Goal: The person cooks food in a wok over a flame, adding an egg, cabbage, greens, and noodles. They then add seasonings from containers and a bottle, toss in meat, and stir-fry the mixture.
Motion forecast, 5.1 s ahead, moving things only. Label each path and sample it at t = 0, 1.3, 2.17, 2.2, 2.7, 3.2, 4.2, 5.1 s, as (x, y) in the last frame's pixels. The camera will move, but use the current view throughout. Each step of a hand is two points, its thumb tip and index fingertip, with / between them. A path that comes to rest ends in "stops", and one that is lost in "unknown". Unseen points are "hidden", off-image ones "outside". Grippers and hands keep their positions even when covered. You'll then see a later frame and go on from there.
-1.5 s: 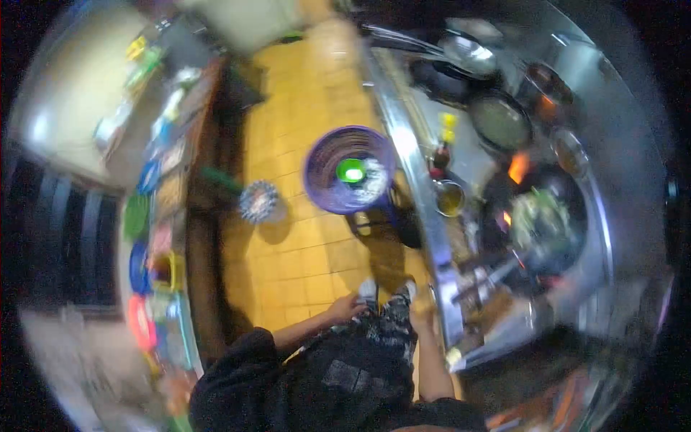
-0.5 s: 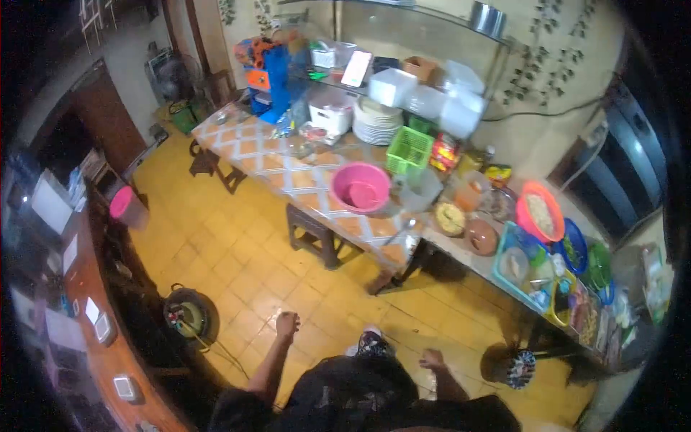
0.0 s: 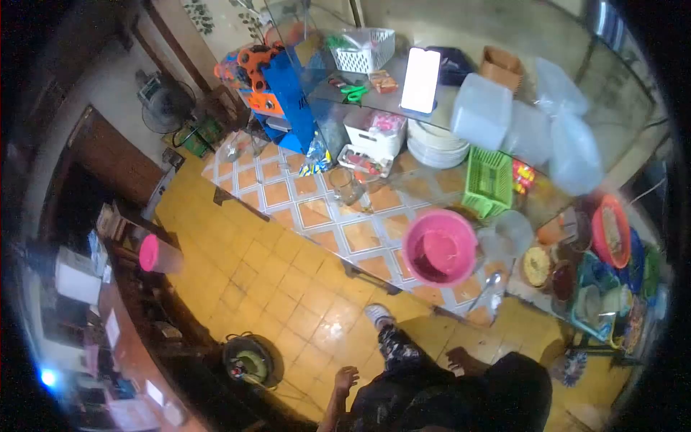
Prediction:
left hand: (349, 370)/(352, 369) (359, 295)/(359, 291) (482, 344)/(480, 344) (491, 345)/(489, 346) (567, 362)/(564, 363) (574, 363)/(573, 362) (630, 339)/(626, 341) (639, 319)/(636, 318)
right hand: (448, 350)/(445, 356) (393, 382)/(391, 384) (510, 428)/(509, 425) (513, 427)/(511, 425) outside (572, 424)/(568, 426) (643, 292)/(645, 283) unknown

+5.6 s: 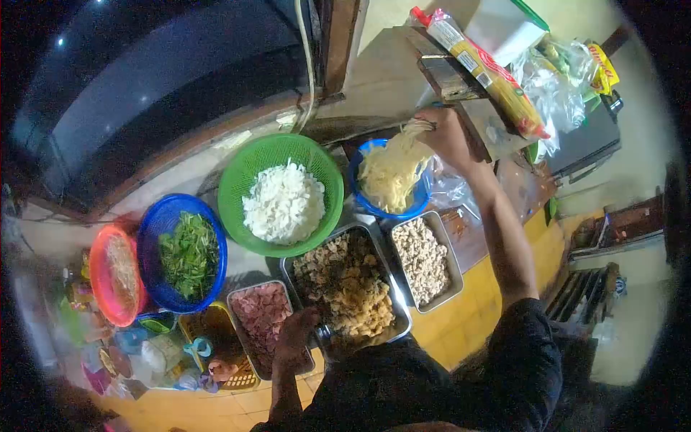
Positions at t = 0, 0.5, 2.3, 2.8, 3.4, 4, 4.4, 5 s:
handful of yellow noodles: (397, 160) (386, 169) (468, 98) (384, 180) (393, 180) (406, 192) (384, 183) (397, 176)
left hand: (316, 320)/(314, 312) (315, 314)/(316, 307) (338, 254)/(336, 244) (342, 314)/(344, 301) (340, 308)/(339, 298) (355, 294)/(354, 285) (340, 304)/(339, 295) (337, 304)/(336, 296)
right hand: (416, 135)/(415, 117) (411, 150)/(409, 131) (516, 22)/(505, 15) (396, 175)/(394, 170) (382, 192)/(387, 184) (398, 180)/(405, 169) (379, 188)/(397, 176) (409, 173)/(415, 162)

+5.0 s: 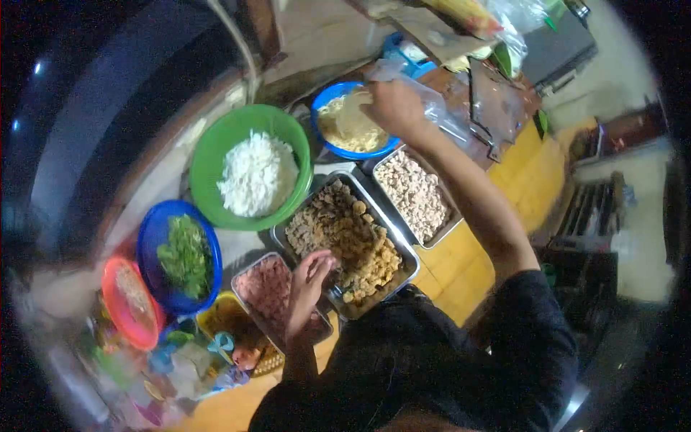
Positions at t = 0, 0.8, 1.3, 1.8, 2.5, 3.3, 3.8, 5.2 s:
handful of yellow noodles: (356, 112) (358, 103) (365, 99) (362, 96) (498, 143) outside outside outside
left hand: (329, 259)/(329, 252) (332, 282)/(329, 273) (312, 288)/(308, 278) (323, 268)/(326, 259) (395, 189)/(444, 191) outside outside (373, 427)/(367, 429)
right hand: (367, 106)/(371, 93) (359, 127)/(363, 114) (358, 94)/(358, 80) (361, 83)/(366, 69) (621, 302)/(642, 284) outside outside (479, 426)/(478, 424)

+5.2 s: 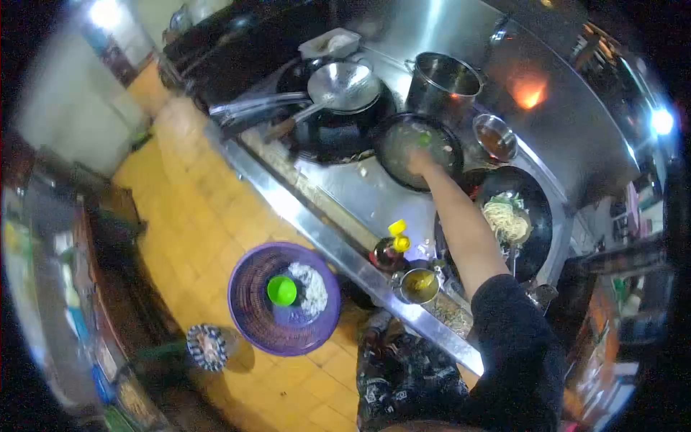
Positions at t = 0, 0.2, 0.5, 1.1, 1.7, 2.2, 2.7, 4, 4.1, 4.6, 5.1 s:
black wok: (502, 225) (502, 225) (502, 225) (502, 225) (502, 231) (525, 261) (524, 262) (506, 233) stops
long-handled metal ladle: (514, 262) (514, 262) (511, 269) (505, 281) (514, 282) (518, 296) (520, 298) hidden hidden hidden hidden
left hand: (350, 396)/(355, 401) (353, 401)/(358, 405) (346, 404)/(349, 406) (359, 359)/(358, 351) (479, 320)/(466, 313) (530, 345)/(525, 348) (506, 353)/(500, 360) (233, 417)/(231, 413) (217, 428)/(216, 426) outside outside
right hand: (410, 168)/(410, 168) (414, 170)/(413, 169) (426, 175)/(424, 173) (511, 338)/(508, 332) (533, 360)/(545, 337) (553, 372)/(558, 348) (539, 376)/(548, 355) (356, 323)/(362, 312) (235, 336)/(229, 324) (102, 389)/(98, 387) (100, 383)/(100, 380)

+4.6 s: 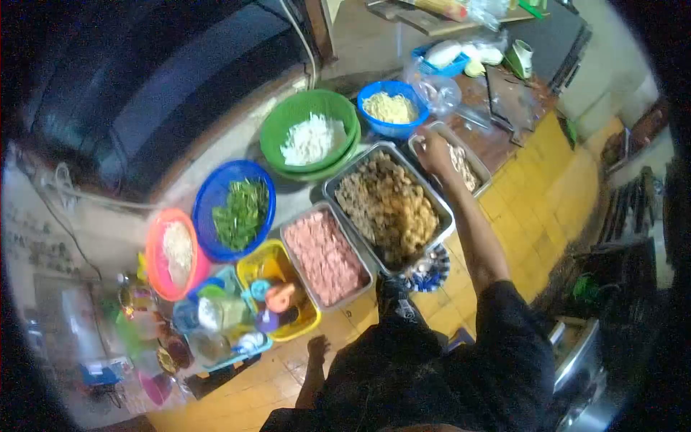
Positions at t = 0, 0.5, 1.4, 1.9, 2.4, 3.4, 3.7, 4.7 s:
handful of yellow noodles: hidden (384, 110) (372, 54) (393, 8) (605, 297) hidden outside hidden
left hand: (324, 337)/(326, 336) (349, 348)/(345, 344) (321, 341)/(323, 341) (298, 355)/(303, 354) (401, 317)/(424, 317) outside outside outside
right hand: (418, 145)/(418, 132) (388, 101)/(392, 100) (379, 35)/(376, 33) outside unknown

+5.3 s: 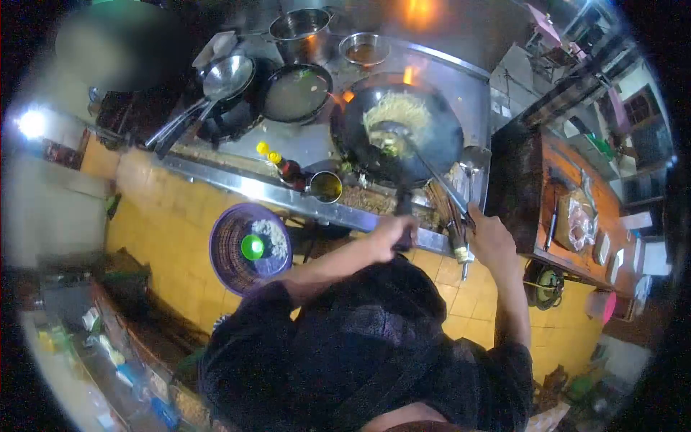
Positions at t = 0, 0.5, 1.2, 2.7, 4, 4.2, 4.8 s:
black wok: (396, 127) (395, 130) (401, 129) (391, 115) (405, 118) (412, 126) (479, 362)
long-handled metal ladle: (429, 170) (432, 179) (438, 169) (409, 155) (434, 142) (427, 152) (504, 380)
left hand: (417, 218)/(415, 225) (414, 224)/(410, 231) (403, 230)/(401, 238) (394, 191)/(393, 195) (384, 196)/(382, 197) (382, 191)/(378, 189) (463, 394)/(458, 394)
right hand: (473, 231)/(475, 207) (470, 242)/(472, 217) (477, 239)/(477, 217) (423, 207)/(431, 189) (441, 217)/(455, 194) (430, 203)/(439, 188) (446, 409)/(457, 400)

